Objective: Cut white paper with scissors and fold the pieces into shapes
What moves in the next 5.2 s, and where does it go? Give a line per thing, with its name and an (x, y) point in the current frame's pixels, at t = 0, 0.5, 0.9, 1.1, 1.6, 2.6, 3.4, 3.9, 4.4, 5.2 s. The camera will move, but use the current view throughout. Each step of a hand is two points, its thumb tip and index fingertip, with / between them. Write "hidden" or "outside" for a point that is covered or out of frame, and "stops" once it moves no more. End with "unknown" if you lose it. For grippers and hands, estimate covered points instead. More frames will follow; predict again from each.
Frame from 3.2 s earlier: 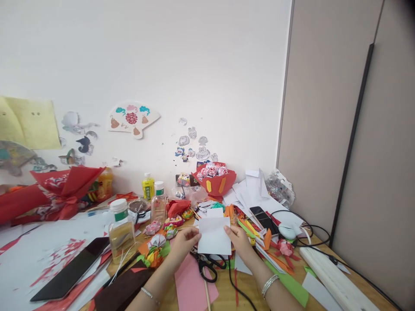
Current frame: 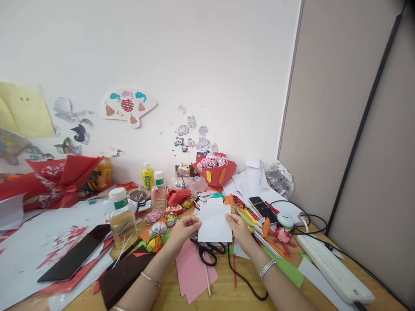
right hand: (226, 214)/(227, 224) (224, 215)/(225, 225) (222, 223)/(218, 219) (223, 222)/(218, 220) (226, 221)/(219, 220) (227, 223)/(218, 219) (222, 228)/(213, 223) (222, 226)/(214, 222) (223, 226)/(215, 223) (212, 232)/(212, 218)

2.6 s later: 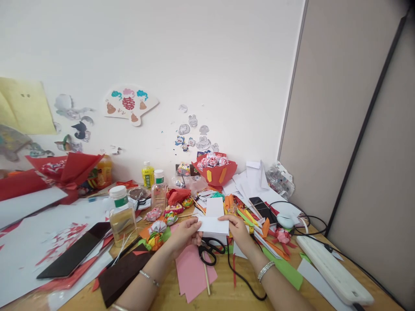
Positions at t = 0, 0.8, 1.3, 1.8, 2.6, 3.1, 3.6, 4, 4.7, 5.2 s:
small white paper sheet: (213, 225) (209, 222) (209, 222) (209, 222) (209, 222) (210, 223) (215, 235) (219, 243) (223, 249) (218, 239)
left hand: (204, 223)/(204, 225) (199, 217)/(197, 221) (200, 217)/(198, 225) (200, 216)/(198, 226) (201, 215)/(198, 226) (200, 216)/(197, 227) (208, 224)/(203, 236) (211, 229)/(204, 240) (213, 233)/(206, 246) (208, 224)/(202, 236)
right hand: (227, 222)/(218, 219) (222, 228)/(213, 222) (222, 226)/(214, 222) (223, 226)/(215, 222) (212, 231)/(212, 218) (212, 232)/(209, 221) (211, 232)/(209, 227) (213, 229)/(212, 230) (218, 221)/(218, 230) (217, 223)/(218, 233)

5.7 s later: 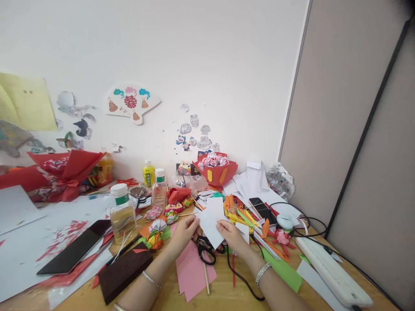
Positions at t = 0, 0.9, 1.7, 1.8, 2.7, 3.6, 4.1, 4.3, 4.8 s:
small white paper sheet: (211, 228) (209, 224) (209, 224) (209, 223) (207, 224) (213, 238) (213, 247) (213, 246) (213, 240)
left hand: (202, 217)/(198, 230) (201, 216)/(197, 227) (209, 223)/(205, 230) (208, 222)/(204, 228) (212, 231)/(207, 237) (216, 247)/(209, 257) (216, 258)/(208, 266) (216, 257)/(208, 264) (208, 230)/(222, 241)
right hand: (216, 224)/(217, 232) (216, 224)/(210, 228) (215, 222)/(212, 228) (214, 224)/(211, 230) (214, 228)/(217, 240) (217, 226)/(224, 238) (220, 223)/(223, 235) (221, 222)/(223, 234) (222, 218)/(219, 229)

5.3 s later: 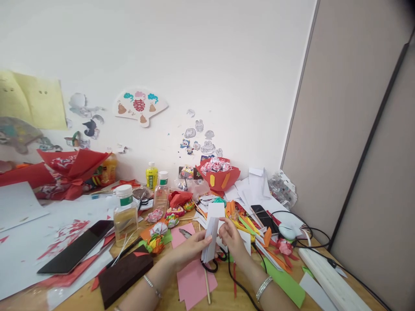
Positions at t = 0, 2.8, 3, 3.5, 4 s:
small white paper sheet: (210, 239) (209, 232) (211, 228) (210, 226) (211, 233)
right hand: (221, 227)/(219, 221) (218, 237)/(221, 245) (218, 233)/(218, 241) (220, 234)/(215, 235) (219, 238)/(220, 244)

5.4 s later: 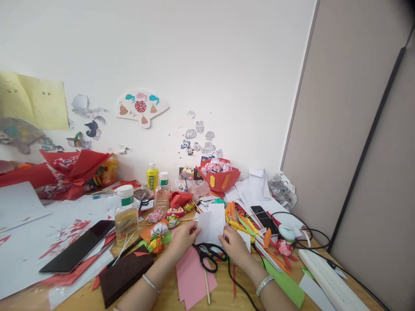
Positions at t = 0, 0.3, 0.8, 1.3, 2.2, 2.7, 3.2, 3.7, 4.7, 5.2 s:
small white paper sheet: (210, 228) (210, 228) (210, 228) (209, 231) (206, 229) (194, 212) (192, 179) (212, 186) (217, 188) (217, 187)
black-handled scissors: (204, 252) (204, 252) (204, 252) (204, 252) (204, 252) (205, 246) (212, 225) (217, 222) (220, 216) (218, 214)
left hand: (201, 228)/(197, 235) (202, 228)/(196, 236) (201, 228)/(195, 235) (203, 229)/(202, 233) (202, 226)/(198, 237) (187, 214)/(185, 225) (183, 181)/(183, 191) (203, 188)/(199, 198) (208, 189)/(203, 200) (208, 188)/(202, 199)
right hand: (220, 235)/(223, 243) (220, 234)/(224, 242) (220, 235)/(224, 242) (218, 235)/(219, 243) (214, 239)/(212, 243) (212, 255)/(213, 252) (216, 250)/(220, 235) (214, 238)/(213, 239) (219, 231)/(212, 230) (219, 230)/(216, 236)

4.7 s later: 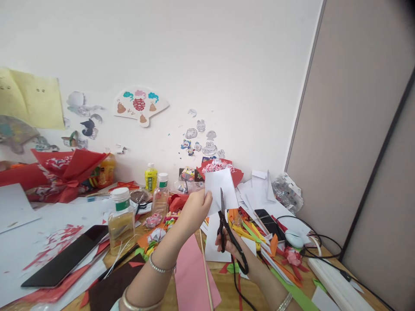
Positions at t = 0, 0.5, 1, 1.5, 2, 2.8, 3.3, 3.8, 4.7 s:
small white paper sheet: (220, 191) (220, 191) (220, 190) (220, 190) (219, 190) (220, 192) (221, 194) (221, 196) (221, 203)
left hand: (210, 192)/(206, 204) (211, 192)/(204, 204) (210, 191)/(204, 203) (209, 190)/(204, 202) (208, 191)/(203, 201) (211, 193)/(210, 204) (213, 194)/(213, 206) (214, 196)/(213, 208) (216, 204)/(217, 216)
right hand: (224, 240)/(215, 238) (224, 239)/(220, 245) (222, 239)/(222, 246) (222, 240)/(222, 247) (222, 240)/(223, 249) (226, 235)/(226, 247) (224, 235)/(224, 247) (225, 233)/(224, 245) (226, 227)/(226, 245)

